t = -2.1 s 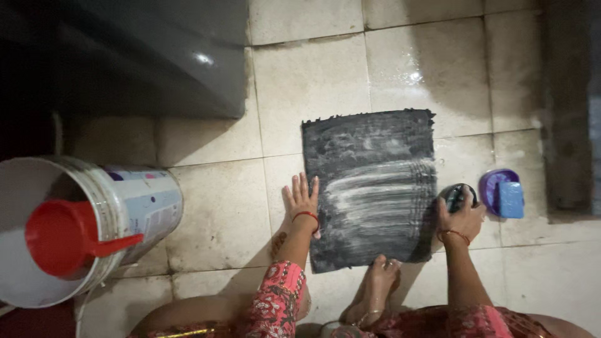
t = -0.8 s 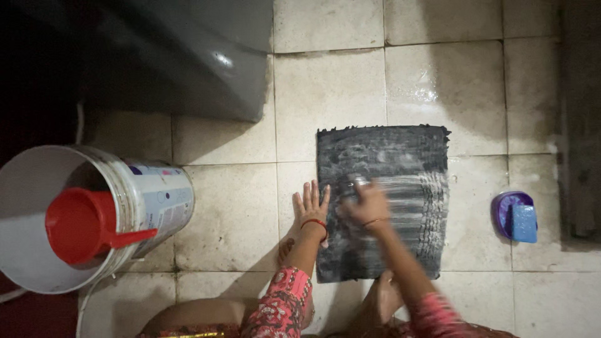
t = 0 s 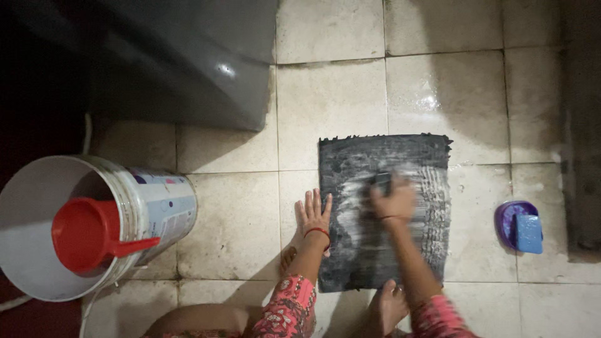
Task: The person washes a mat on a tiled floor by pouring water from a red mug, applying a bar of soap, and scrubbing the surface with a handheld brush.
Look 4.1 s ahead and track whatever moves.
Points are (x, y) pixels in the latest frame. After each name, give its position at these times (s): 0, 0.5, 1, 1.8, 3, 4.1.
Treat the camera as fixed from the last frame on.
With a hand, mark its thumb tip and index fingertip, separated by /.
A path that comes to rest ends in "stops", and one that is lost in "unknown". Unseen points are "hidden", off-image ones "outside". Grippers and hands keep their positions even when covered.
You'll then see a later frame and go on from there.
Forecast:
dark oval scrub brush: (386, 184) (377, 177) (367, 173) (392, 161) (392, 190) (420, 172)
left hand: (323, 251)/(328, 192) (320, 249)/(325, 196) (320, 252)/(326, 196) (320, 252)/(325, 192) (320, 256)/(324, 206) (330, 230)/(332, 166)
right hand: (374, 186)/(391, 168) (364, 180)/(387, 157) (354, 173)/(374, 154) (379, 167)/(394, 148) (379, 202)/(393, 176) (393, 183)/(406, 157)

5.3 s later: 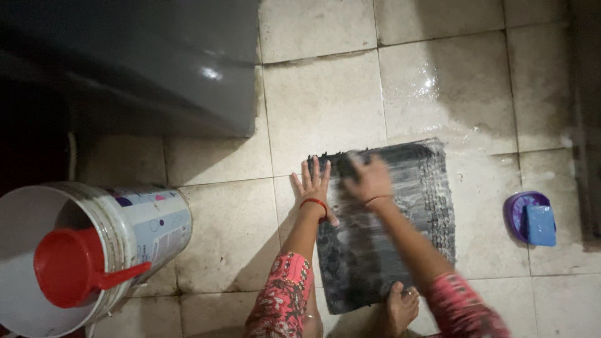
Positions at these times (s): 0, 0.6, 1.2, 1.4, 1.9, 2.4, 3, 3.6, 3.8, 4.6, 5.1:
dark oval scrub brush: (356, 167) (462, 146) (421, 157) (358, 183) (359, 192) (357, 200) (389, 193) (388, 199) (388, 197) (338, 187) (243, 182)
left hand: (334, 226)/(327, 160) (335, 228)/(329, 163) (333, 228)/(327, 163) (334, 225)/(328, 161) (333, 225)/(328, 161) (333, 224)/(327, 160) (335, 224)/(329, 161) (380, 194)/(350, 179) (410, 205)/(371, 179) (367, 190)/(341, 159) (270, 174)/(246, 166)
right hand: (358, 177)/(362, 150) (426, 150)/(437, 142) (394, 165)/(409, 145) (358, 192)/(364, 165) (361, 197)/(370, 170) (359, 207)/(366, 181) (375, 201)/(391, 175) (409, 199)/(427, 183) (402, 221)/(422, 193) (389, 243)/(418, 192) (389, 242)/(419, 190)

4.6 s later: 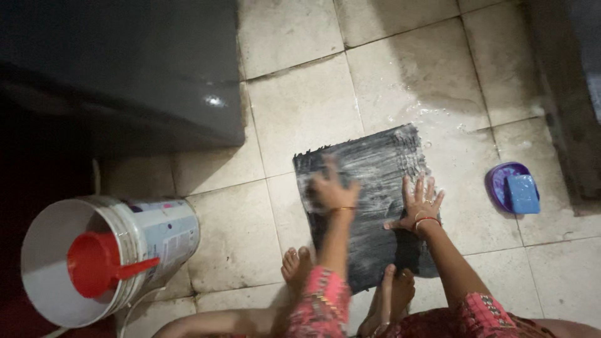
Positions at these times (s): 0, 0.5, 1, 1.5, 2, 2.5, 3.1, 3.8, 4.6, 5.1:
dark oval scrub brush: (325, 180) (239, 188) (354, 175) (305, 175) (246, 211) (323, 202) (352, 214) (334, 231) (256, 207) (304, 163)
left hand: (353, 179)/(324, 154) (263, 178)/(241, 173) (372, 186)/(353, 150) (331, 185)/(306, 157) (278, 207)/(248, 194) (343, 205)/(324, 177) (373, 224)/(355, 191) (355, 243)/(340, 209) (290, 213)/(267, 190) (324, 179)/(315, 149)

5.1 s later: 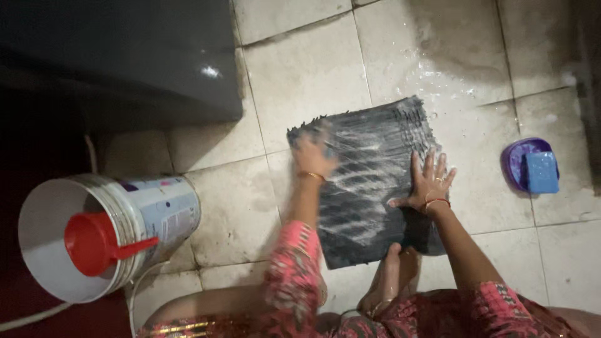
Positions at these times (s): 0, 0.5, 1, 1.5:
dark oval scrub brush: (315, 146) (357, 146) (358, 169) (351, 179)
left hand: (336, 163)/(326, 132) (377, 166)/(372, 128) (375, 176)/(357, 141) (126, 213)/(119, 195)
right hand: (392, 211)/(418, 156) (388, 210)/(414, 155) (387, 214)/(413, 158) (383, 216)/(407, 163)

